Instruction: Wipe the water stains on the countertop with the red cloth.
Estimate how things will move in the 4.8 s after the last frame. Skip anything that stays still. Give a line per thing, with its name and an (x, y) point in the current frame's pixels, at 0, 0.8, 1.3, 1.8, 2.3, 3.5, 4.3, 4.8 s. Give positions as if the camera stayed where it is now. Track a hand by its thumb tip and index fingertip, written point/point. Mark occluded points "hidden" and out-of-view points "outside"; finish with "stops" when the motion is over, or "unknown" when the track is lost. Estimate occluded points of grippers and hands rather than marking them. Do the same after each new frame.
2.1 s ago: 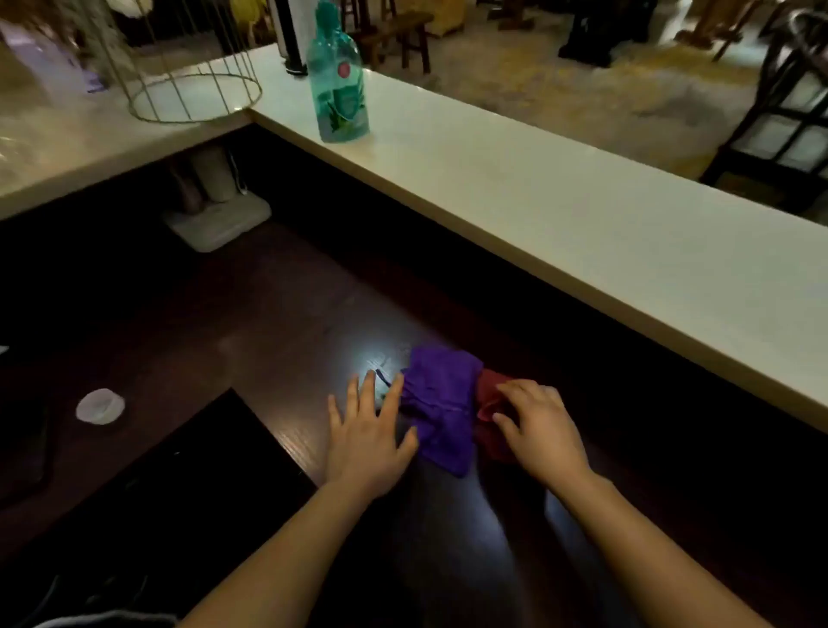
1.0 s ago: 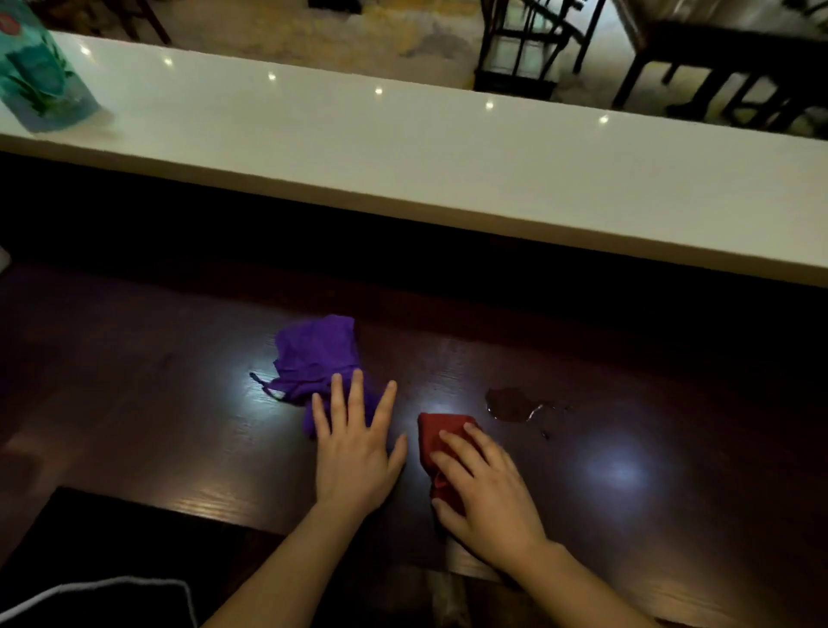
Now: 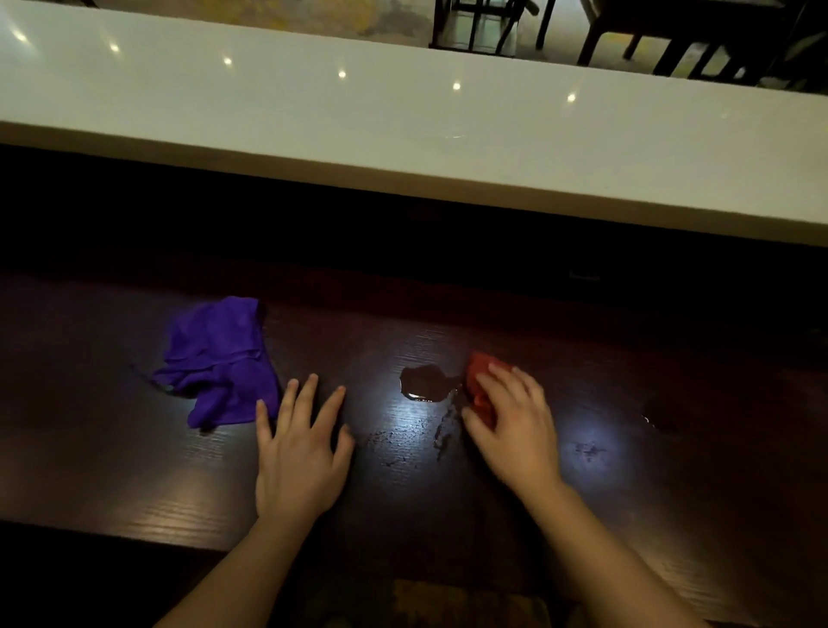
red cloth: (489, 387) (441, 434) (434, 411) (432, 412) (429, 427) (458, 363) (396, 411) (467, 392)
right hand: (468, 411)/(480, 379) (423, 480)/(427, 433) (414, 450)/(423, 411) (412, 453)/(423, 412) (413, 473)/(417, 430) (440, 391)/(447, 365) (386, 455)/(382, 419) (477, 348)/(466, 351)

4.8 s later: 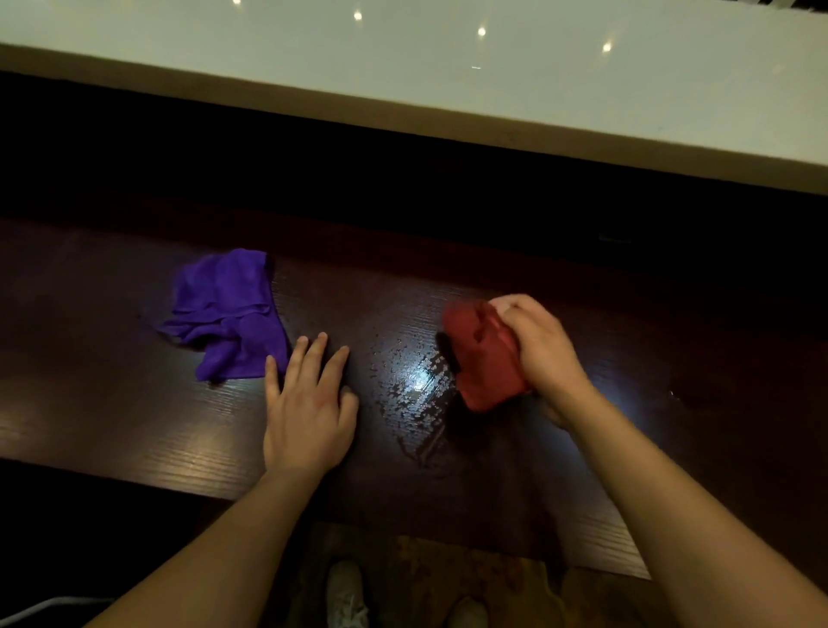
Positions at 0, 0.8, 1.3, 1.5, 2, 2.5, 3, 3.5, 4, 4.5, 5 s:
red cloth: (484, 356) (394, 396) (382, 411) (410, 307) (484, 306) (414, 288) (522, 305) (511, 322) (575, 357) (656, 412) (704, 396)
left hand: (344, 390)/(341, 352) (344, 389)/(339, 351) (336, 382)/(331, 348) (335, 379)/(325, 343) (337, 378)/(327, 345) (330, 376)/(319, 344) (333, 377)/(320, 342) (332, 378)/(319, 344) (340, 382)/(324, 346) (468, 420)/(451, 366) (529, 445)/(507, 398)
right hand: (497, 311)/(485, 314) (384, 436)/(378, 402) (379, 449)/(368, 418) (394, 325)/(399, 296) (461, 324)/(469, 298) (402, 305)/(408, 282) (510, 324)/(512, 303) (506, 343)/(509, 321) (561, 378)/(566, 354) (639, 439)/(646, 413) (685, 416)/(687, 393)

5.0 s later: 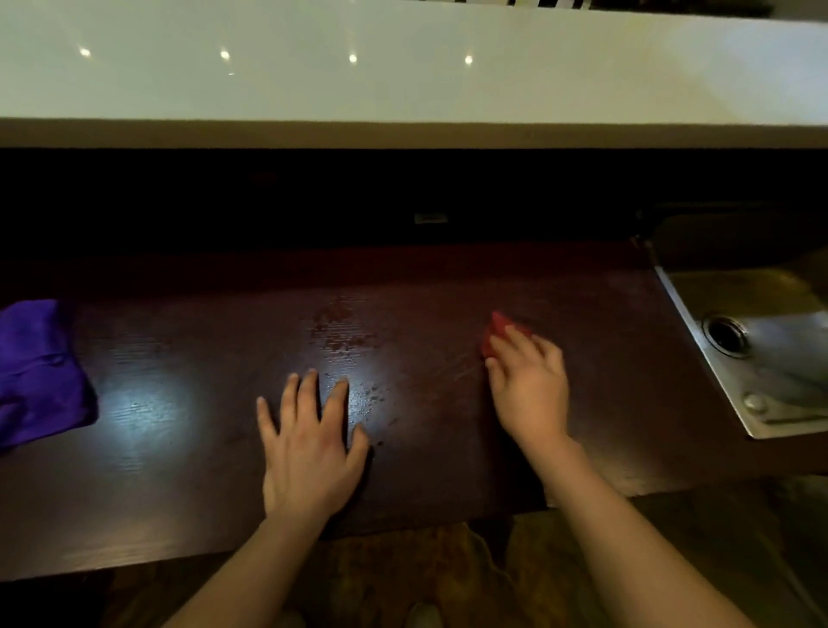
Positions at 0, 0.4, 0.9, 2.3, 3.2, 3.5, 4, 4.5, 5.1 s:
red cloth: (506, 341) (555, 332) (519, 318) (525, 380) (453, 265) (411, 381) (387, 378) (308, 328) (324, 373)
left hand: (358, 426)/(338, 388) (353, 425)/(336, 386) (351, 425)/(336, 389) (351, 423)/(340, 384) (354, 426)/(339, 388) (352, 427)/(339, 388) (353, 428)/(339, 388) (346, 427)/(339, 394) (332, 417)/(315, 373)
right hand: (494, 362)/(495, 341) (546, 347)/(549, 332) (512, 333)/(514, 317) (521, 409)/(521, 381) (437, 281)/(436, 263) (420, 414)/(406, 391) (389, 411)/(379, 385) (310, 352)/(303, 338) (342, 407)/(326, 397)

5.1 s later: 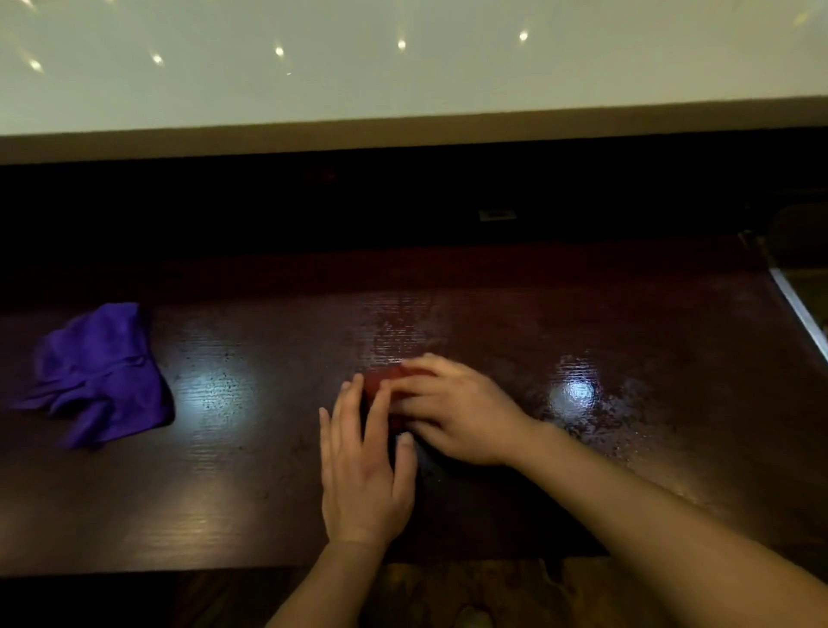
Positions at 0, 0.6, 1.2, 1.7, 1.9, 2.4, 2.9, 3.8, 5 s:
red cloth: (389, 385) (370, 371) (650, 404) (676, 353) (529, 391) (433, 401) (330, 431) (249, 311) (346, 374)
left hand: (401, 434)/(381, 385) (378, 428)/(359, 386) (402, 429)/(387, 394) (410, 432)/(387, 395) (410, 431)/(385, 394) (405, 434)/(388, 394) (251, 456)/(248, 410) (219, 450)/(206, 406) (218, 451)/(217, 413)
right hand: (409, 421)/(391, 409) (390, 390)/(370, 376) (635, 432)/(640, 406) (663, 369)/(666, 352) (525, 425)/(520, 396) (431, 434)/(427, 403) (328, 471)/(323, 438) (243, 331)/(245, 311) (348, 410)/(348, 382)

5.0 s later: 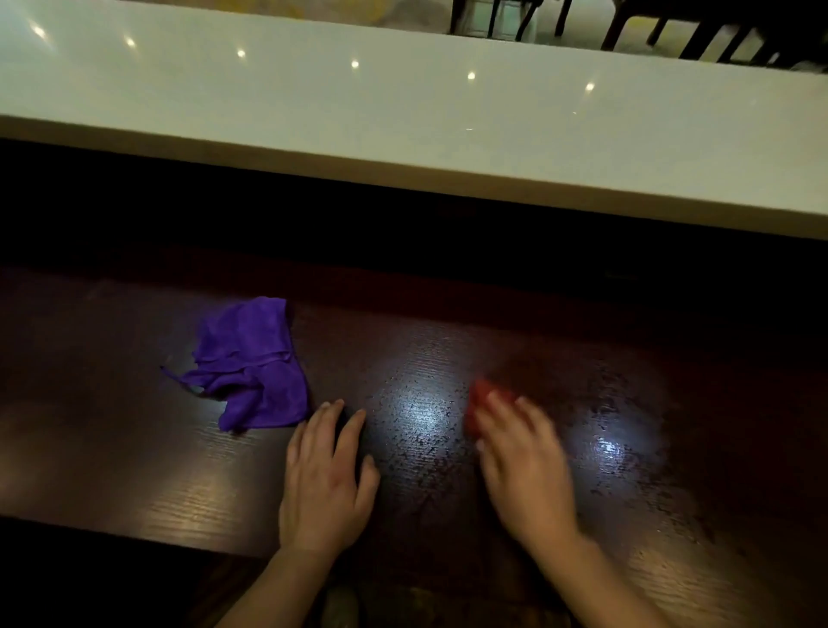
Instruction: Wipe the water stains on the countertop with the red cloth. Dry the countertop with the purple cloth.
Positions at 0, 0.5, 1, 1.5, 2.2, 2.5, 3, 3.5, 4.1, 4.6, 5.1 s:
red cloth: (490, 408) (540, 416) (671, 444) (541, 404) (415, 377) (364, 321) (343, 316) stops
purple cloth: (250, 364) (250, 364) (250, 364) (250, 364) (250, 364) (250, 364) (262, 362) (275, 344) (434, 403) (440, 347) (344, 390)
left hand: (365, 459)/(357, 420) (383, 462)/(372, 423) (393, 468)/(374, 423) (388, 464)/(373, 419) (376, 461)/(368, 424) (366, 460)/(359, 424) (377, 463)/(366, 429) (372, 465)/(364, 431) (369, 464)/(363, 432) (358, 458)/(358, 428) (354, 447)/(335, 397)
right hand: (484, 442)/(481, 414) (528, 450)/(532, 423) (658, 472)/(662, 447) (529, 431)/(530, 403) (422, 407)/(413, 388) (371, 340)/(362, 320) (240, 356)/(250, 307) (283, 354)/(257, 319) (446, 440)/(436, 392) (430, 357)/(429, 321) (330, 421)/(318, 374)

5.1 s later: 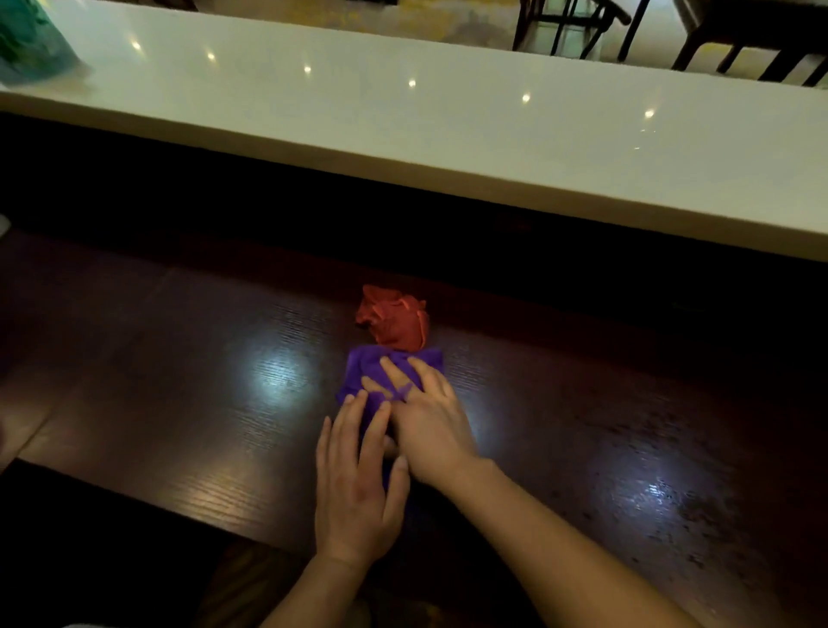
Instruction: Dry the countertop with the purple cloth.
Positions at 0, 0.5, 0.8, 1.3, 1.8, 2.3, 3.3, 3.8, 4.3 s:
purple cloth: (388, 395) (368, 403) (448, 440) (498, 458) (570, 473) (626, 515) (605, 529) (705, 594) (786, 576)
left hand: (400, 454)/(385, 401) (397, 453)/(387, 404) (399, 451)/(388, 407) (419, 466)/(414, 422) (437, 477)/(426, 428) (519, 480)/(497, 427) (513, 476)/(495, 429) (516, 480)/(496, 429) (521, 485)/(495, 433)
right hand: (375, 424)/(368, 376) (366, 439)/(341, 400) (451, 473)/(427, 428) (500, 506)/(483, 445) (562, 519)/(560, 458) (590, 560)/(611, 499) (607, 594)/(602, 521) outside/(701, 579) (775, 627)/(777, 564)

